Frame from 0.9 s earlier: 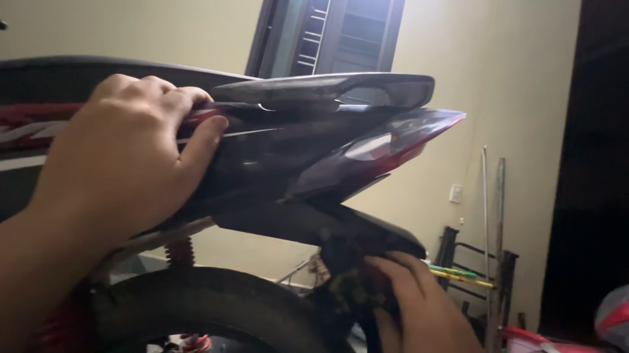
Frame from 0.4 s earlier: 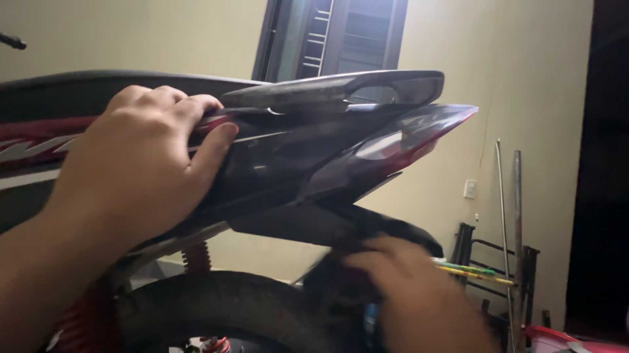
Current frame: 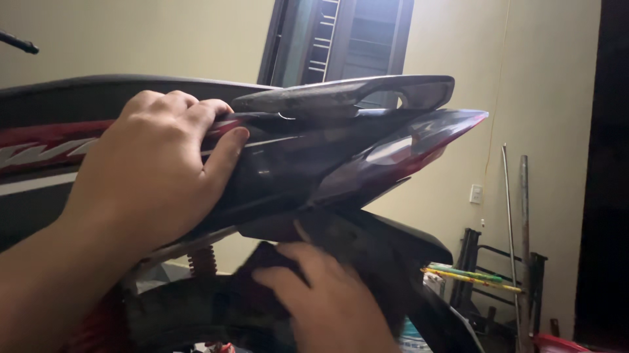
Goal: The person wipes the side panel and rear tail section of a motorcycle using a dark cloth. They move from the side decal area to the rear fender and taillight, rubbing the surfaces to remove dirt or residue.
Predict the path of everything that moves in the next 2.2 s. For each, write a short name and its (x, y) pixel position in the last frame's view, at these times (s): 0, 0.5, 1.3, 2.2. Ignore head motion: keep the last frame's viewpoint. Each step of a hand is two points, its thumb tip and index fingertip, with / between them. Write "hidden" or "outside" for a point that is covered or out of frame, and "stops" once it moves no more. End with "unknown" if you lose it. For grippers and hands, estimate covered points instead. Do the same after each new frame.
dark cloth: (267, 284) (470, 227) (360, 236) (416, 210)
left hand: (242, 132)/(224, 116) (245, 131)/(222, 101) (248, 136)/(224, 106) (249, 130)/(226, 97)
right hand: (298, 316)/(268, 277) (473, 253)/(482, 213) (366, 260)/(368, 223) (422, 211)/(414, 203)

